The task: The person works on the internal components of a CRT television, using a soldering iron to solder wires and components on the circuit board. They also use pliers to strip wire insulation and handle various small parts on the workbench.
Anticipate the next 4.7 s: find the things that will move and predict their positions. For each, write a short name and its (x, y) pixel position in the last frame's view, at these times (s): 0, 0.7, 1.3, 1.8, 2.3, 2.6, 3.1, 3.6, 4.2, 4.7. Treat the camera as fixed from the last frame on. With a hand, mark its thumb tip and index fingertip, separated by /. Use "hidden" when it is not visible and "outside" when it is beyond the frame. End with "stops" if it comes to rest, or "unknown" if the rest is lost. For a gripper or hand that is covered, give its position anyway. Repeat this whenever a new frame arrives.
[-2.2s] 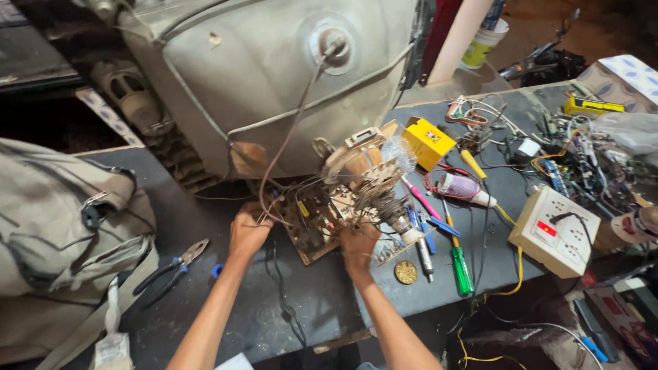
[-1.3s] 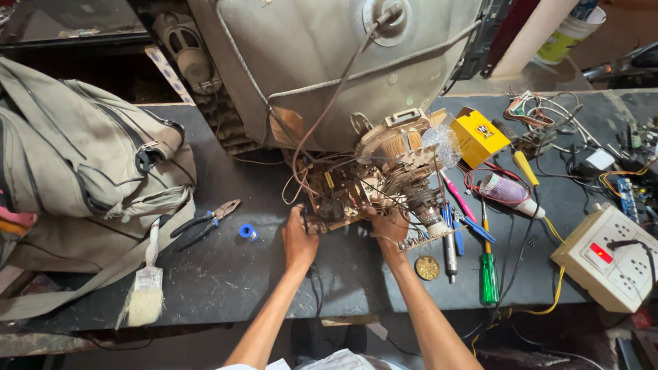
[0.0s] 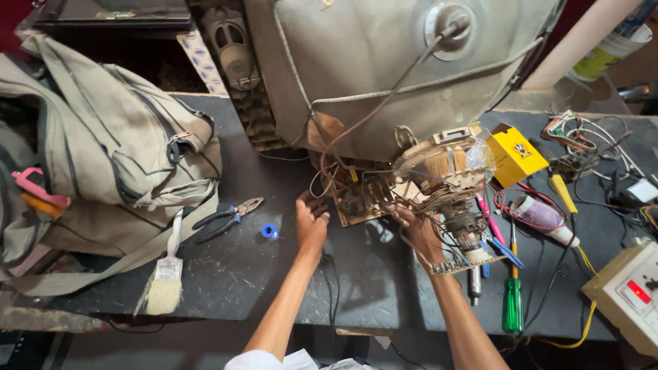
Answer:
brown TV main circuit board: (368, 193) (358, 196) (358, 196) (361, 197) (355, 195) (348, 197) (359, 191) (361, 187) (375, 189) (385, 190)
left hand: (328, 215)/(315, 191) (306, 262)/(298, 242) (342, 261)/(336, 242) (345, 267)/(339, 248) (340, 268)/(333, 250) (343, 255)/(335, 234) (364, 233)/(353, 207) (319, 201)/(304, 183) (328, 181)/(330, 174) (329, 156)/(326, 151)
right hand: (403, 216)/(402, 202) (443, 201)/(439, 176) (448, 209)/(441, 190) (431, 200)/(430, 189) (426, 178)/(426, 168) (424, 191)/(427, 179) (433, 185)/(411, 186) (415, 208)/(404, 207) (405, 234)/(403, 226) (340, 212)/(350, 196)

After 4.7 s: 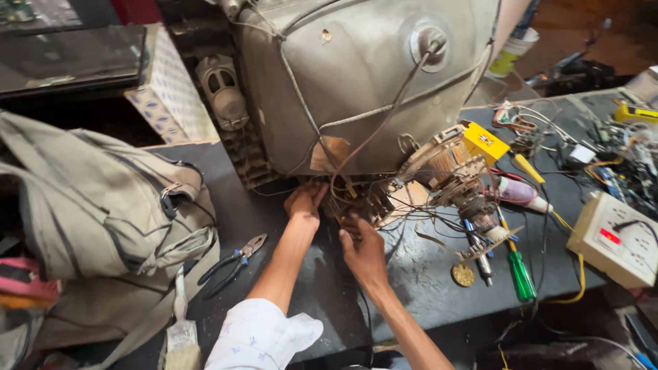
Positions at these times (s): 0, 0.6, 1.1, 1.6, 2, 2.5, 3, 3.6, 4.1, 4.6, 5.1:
brown TV main circuit board: (372, 203) (368, 205) (366, 203) (360, 199) (347, 202) (342, 206) (336, 212) stops
bubble wrap piece: (459, 159) (459, 159) (459, 159) (459, 159) (459, 159) (459, 159) (459, 159) (459, 159) (449, 164) (474, 169) (438, 190)
left hand: (316, 183)/(312, 179) (315, 197)/(312, 186) (334, 231)/(337, 224) (326, 230)/(324, 225) (326, 229)/(318, 221) (316, 243)/(311, 231) (313, 248)/(309, 243) (309, 244)/(305, 234) (320, 242)/(303, 233) (321, 243)/(305, 235) (320, 245)/(306, 237)
right hand: (344, 232)/(349, 215) (392, 230)/(397, 220) (386, 212)/(393, 204) (376, 202)/(379, 195) (407, 244)/(404, 234) (408, 206)/(405, 196) (396, 204)/(395, 194) (397, 202)/(397, 194) (415, 196)/(410, 180) (471, 191)/(467, 181) (439, 197)/(434, 185)

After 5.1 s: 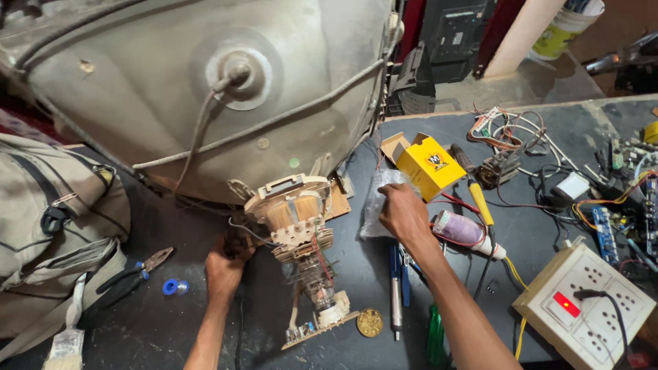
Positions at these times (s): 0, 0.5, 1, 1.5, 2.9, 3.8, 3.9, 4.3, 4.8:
brown TV main circuit board: (283, 218) (281, 222) (279, 223) (286, 223) (305, 208) (310, 200) (311, 203) (294, 212) (283, 216)
bubble wrap piece: (382, 203) (390, 227) (382, 215) stops
left hand: (252, 250)/(239, 239) (244, 254)/(237, 242) (243, 252)/(239, 245) (246, 255)/(246, 241) (274, 239)/(256, 224) (274, 227)/(258, 221) (271, 231)/(255, 223) (252, 236)/(248, 228) (250, 244)/(228, 228)
right hand: (391, 210)/(388, 195) (406, 209)/(408, 209) (344, 209)/(347, 204) (346, 209)/(347, 206) (386, 211)/(377, 201) (373, 202)/(367, 197) (375, 208)/(370, 203) (367, 212)/(363, 210) (345, 209)/(353, 201)

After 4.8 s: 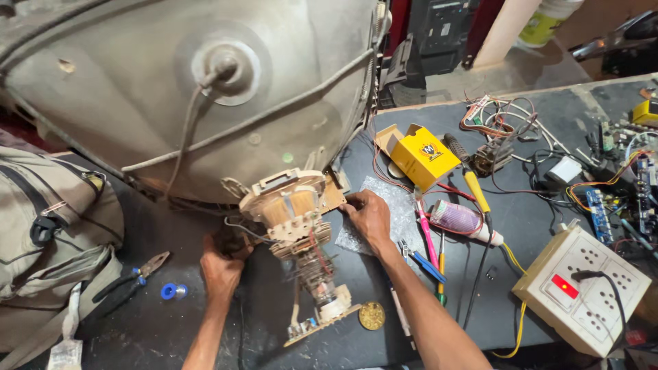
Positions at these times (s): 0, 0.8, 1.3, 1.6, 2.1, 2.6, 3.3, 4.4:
brown TV main circuit board: (280, 216) (283, 217) (283, 215) (292, 209) (291, 211) (280, 216) (280, 214) (297, 209)
small round tin: (396, 170) (396, 170) (396, 170) (396, 170) hidden hidden (391, 187) (402, 188)
left hand: (248, 246)/(225, 231) (241, 251)/(236, 235) (259, 249)/(232, 218) (263, 243)/(241, 215) (264, 243)/(248, 223) (255, 246)/(239, 225) (248, 248)/(235, 231) (302, 275)/(295, 252)
right hand: (341, 206)/(349, 197) (332, 210)/(345, 195) (354, 209)/(353, 198) (364, 212)/(361, 205) (365, 218)/(364, 206) (396, 175)/(394, 172) (399, 177)/(397, 173) (377, 231)/(385, 214)

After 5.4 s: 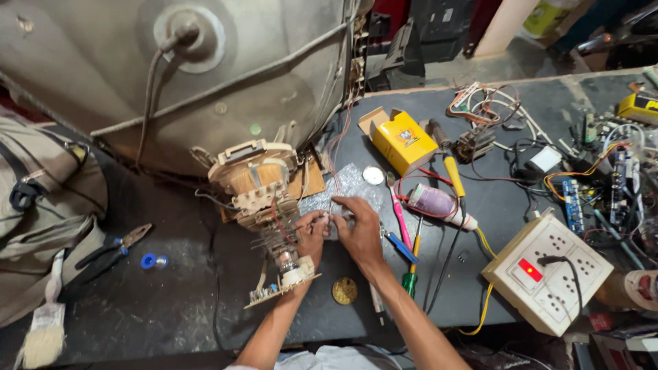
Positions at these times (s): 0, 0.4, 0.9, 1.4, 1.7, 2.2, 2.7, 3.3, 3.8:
brown TV main circuit board: (278, 192) (275, 192) (275, 194) (275, 192) (275, 191) (270, 192) (256, 196) (254, 190) (265, 188)
thin red and black wire: (335, 159) (337, 146) (341, 139) (343, 136) (343, 135) (343, 137) (339, 138) hidden hidden
left hand: (326, 214)/(327, 207) (320, 208)/(318, 202) (305, 202)/(295, 190) (304, 202)/(297, 190) (303, 208)/(299, 201) (293, 204)/(292, 201) (297, 211)/(299, 196) (256, 257)/(254, 242) (189, 286)/(194, 272)
right hand: (334, 216)/(335, 199) (326, 208)/(322, 201) (317, 192)/(315, 185) (309, 189)/(310, 183) (314, 176)/(316, 178) (309, 179)/(312, 176) (306, 183)/(309, 184) (301, 235)/(305, 225) (237, 205)/(254, 183)

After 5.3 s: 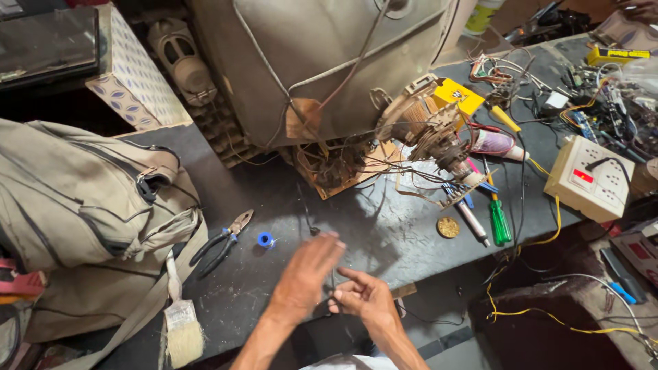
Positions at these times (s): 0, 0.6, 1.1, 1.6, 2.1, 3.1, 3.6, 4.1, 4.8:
brown TV main circuit board: (339, 164) (339, 164) (339, 164) (339, 164) (339, 164) (339, 164) (332, 168) (332, 171) (322, 169)
dark power cord with plug: (334, 283) (312, 331) (296, 364) (326, 290) (337, 348) (338, 284) (409, 239) (286, 170) (450, 274)
left hand: (314, 272)/(331, 244) (292, 266)/(300, 220) (325, 345)/(335, 332) (214, 237)/(226, 248) (335, 341)/(341, 328) (343, 274)/(354, 247) (323, 204)/(317, 198) (319, 208)/(318, 201) (278, 274)/(272, 285)
right hand: (340, 293)/(339, 271) (451, 326)/(446, 301) (318, 347)/(318, 336) (418, 366)/(417, 362) (350, 360)/(354, 349) (395, 251)/(398, 230) (350, 167)/(353, 168) (358, 186)/(365, 174) (604, 234)/(610, 217)

